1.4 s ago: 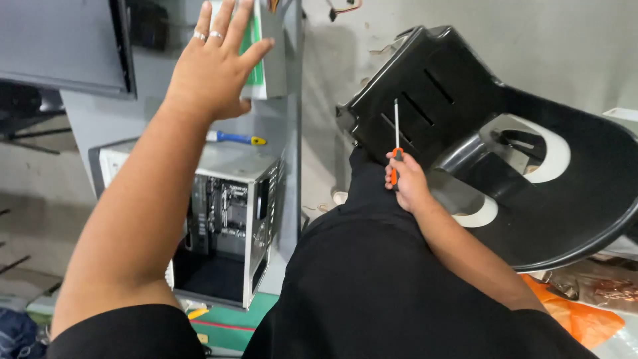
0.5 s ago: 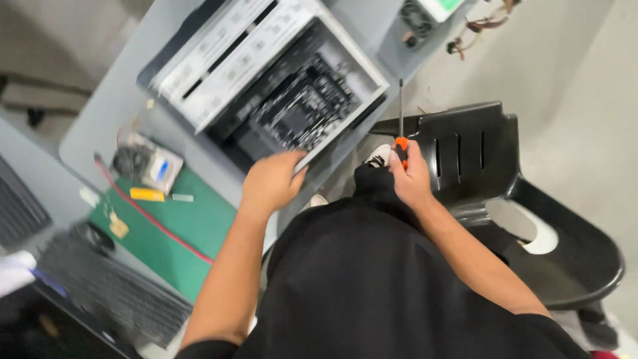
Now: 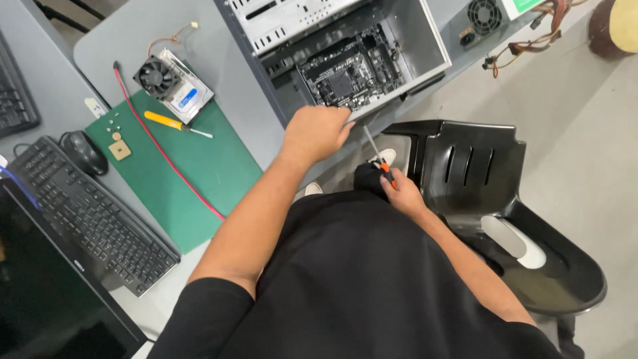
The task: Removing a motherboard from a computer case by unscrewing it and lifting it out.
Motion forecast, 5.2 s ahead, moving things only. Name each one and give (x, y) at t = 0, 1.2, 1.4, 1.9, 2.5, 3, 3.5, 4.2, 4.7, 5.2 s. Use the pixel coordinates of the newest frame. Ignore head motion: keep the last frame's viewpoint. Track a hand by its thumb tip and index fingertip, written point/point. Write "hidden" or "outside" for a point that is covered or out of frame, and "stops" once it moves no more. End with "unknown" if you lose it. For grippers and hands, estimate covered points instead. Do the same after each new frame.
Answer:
orange and black screwdriver: (384, 167) (422, 198) (418, 196) (442, 132) (431, 87) (419, 41) (420, 42) (461, 69) (442, 42) (322, 57)
open computer case: (334, 40) (320, 41) (320, 41) (333, 29) (332, 27) (330, 31) (334, 26) (328, 41) stops
left hand: (349, 127)/(339, 126) (344, 102)/(353, 86) (355, 93)/(356, 82) (339, 137)/(331, 125) (347, 131)/(332, 124) (368, 126)/(348, 126) (388, 112)/(351, 108) (311, 69)/(313, 86) (293, 85)/(305, 99) (284, 91)/(310, 104)
right hand: (382, 180)/(386, 178) (418, 209)/(420, 204) (416, 206)/(418, 201) (437, 144)/(439, 143) (430, 80)/(426, 63) (426, 77)/(421, 59) (424, 80)/(420, 66) (476, 85)/(472, 77) (483, 38)/(491, 36) (321, 53)/(326, 44)

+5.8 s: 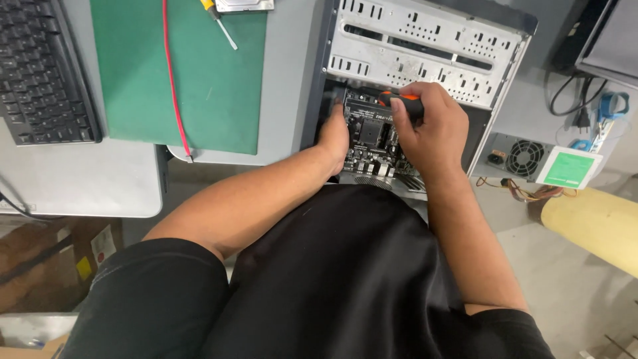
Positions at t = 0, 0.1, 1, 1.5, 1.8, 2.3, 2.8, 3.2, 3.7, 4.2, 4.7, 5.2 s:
orange and black screwdriver: (391, 100) (389, 101) (389, 100) (385, 100) (384, 99) (378, 98) (375, 96) (378, 90) (381, 100) (381, 95) (373, 101) (379, 86)
left hand: (352, 95)/(350, 109) (351, 95)/(351, 110) (357, 98)/(359, 113) (357, 104)/(359, 118) (358, 103)/(357, 115) (352, 101)/(352, 113) (341, 105)/(340, 110) (344, 103)/(342, 112) (350, 105)/(346, 117) (345, 106)/(340, 113) (347, 106)/(342, 112) (352, 102)/(367, 73)
right hand: (396, 99)/(405, 91) (394, 100)/(403, 93) (398, 93)/(404, 92) (397, 88)/(399, 90) (389, 93)/(401, 95) (382, 86)/(394, 89) (379, 80)/(389, 81) (372, 91)/(382, 82) (378, 98)/(389, 93) (372, 90)/(382, 94) (376, 109)/(375, 93) (383, 107)/(377, 74)

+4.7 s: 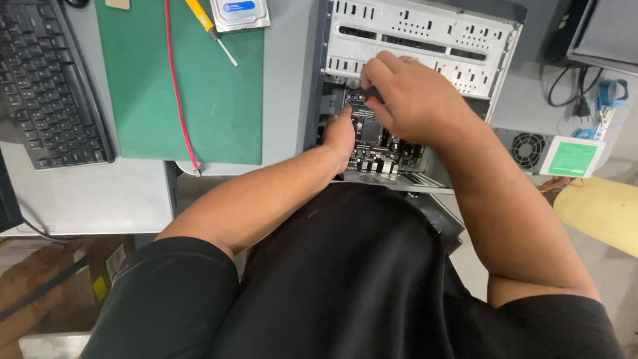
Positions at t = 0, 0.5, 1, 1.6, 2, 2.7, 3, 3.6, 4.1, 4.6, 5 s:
orange and black screwdriver: (370, 97) (374, 81) (377, 80) (371, 90) (376, 93) (362, 94) (352, 100) (349, 99) (358, 97) (377, 103) (380, 91)
left hand: (345, 107)/(341, 114) (349, 97)/(362, 68) (368, 100)/(365, 93) (348, 100)/(353, 98) (374, 101)/(355, 95) (351, 104)/(354, 95) (352, 105)/(347, 100) (344, 106)/(341, 99) (357, 111)/(352, 100) (366, 106)/(371, 92) (367, 99)/(371, 91)
right hand: (373, 104)/(371, 89) (380, 101)/(371, 69) (373, 77)/(381, 69) (355, 104)/(386, 77) (385, 112)/(372, 90) (359, 103)/(375, 90) (363, 99)/(377, 79) (366, 102)/(375, 78) (365, 108)/(377, 82) (384, 111)/(386, 89) (373, 96)/(393, 87)

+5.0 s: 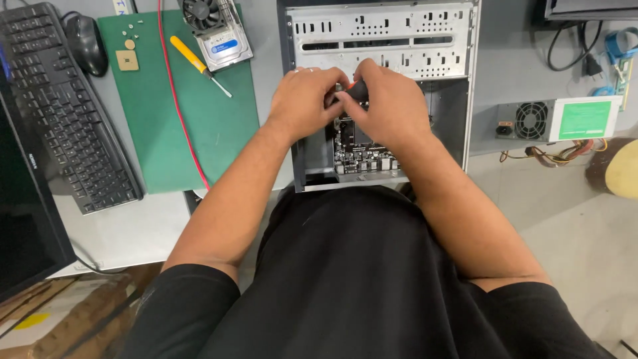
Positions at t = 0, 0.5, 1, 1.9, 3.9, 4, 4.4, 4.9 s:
orange and black screwdriver: (351, 92) (368, 95) (418, 98) (460, 135) (458, 134) (458, 132) (457, 128) (426, 144)
left hand: (341, 101)/(344, 94) (333, 91)/(346, 82) (361, 136)/(352, 89) (214, 89)/(225, 97) unknown
right hand: (343, 97)/(360, 86) (374, 101)/(372, 83) (454, 92)/(451, 78) (494, 134)/(482, 131) (491, 140)/(484, 132) (495, 138)/(485, 131) (503, 133)/(483, 126) (441, 150)/(444, 133)

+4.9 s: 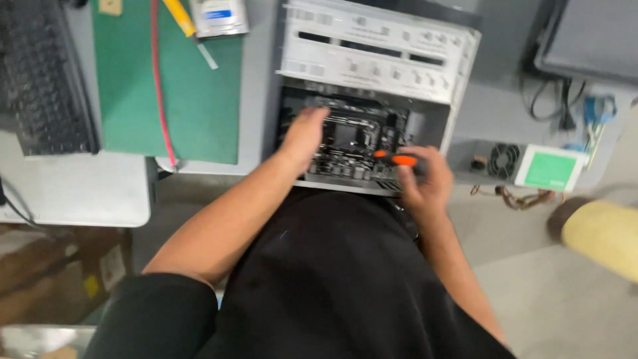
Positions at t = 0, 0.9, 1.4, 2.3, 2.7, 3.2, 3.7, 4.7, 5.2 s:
orange and black screwdriver: (387, 156) (351, 155) (330, 158) (326, 166) (317, 166) (316, 169) (288, 175) hidden hidden
left hand: (326, 109)/(324, 110) (301, 100)/(308, 112) (290, 95)/(298, 118) (283, 98)/(290, 119) (285, 97)/(294, 111) (304, 86)/(311, 103) (300, 106)/(306, 124) (293, 123)/(303, 146) (305, 123)/(307, 141)
right hand: (399, 165)/(406, 149) (360, 161)/(365, 147) (334, 165)/(343, 152) (333, 176)/(340, 160) (323, 176)/(329, 160) (319, 178)/(325, 161) (283, 189)/(289, 173) (280, 193)/(296, 178) (272, 190)/(294, 172)

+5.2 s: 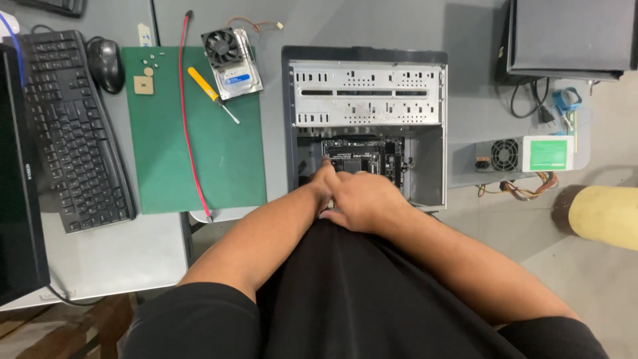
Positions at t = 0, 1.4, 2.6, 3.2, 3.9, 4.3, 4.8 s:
orange and black screwdriver: hidden (347, 200) (427, 177) (423, 181) (426, 179) (430, 180) (415, 173)
left hand: (329, 157)/(330, 173) (331, 151)/(335, 176) (336, 165)/(328, 168) (346, 157)/(329, 158) (376, 183)/(386, 183) (370, 197)/(372, 188) (366, 198)/(365, 200)
right hand: (325, 210)/(339, 193) (340, 205)/(352, 187) (433, 178)/(441, 170) (426, 177)/(433, 174) (428, 175)/(435, 173) (432, 176)/(438, 175) (416, 171)/(422, 168)

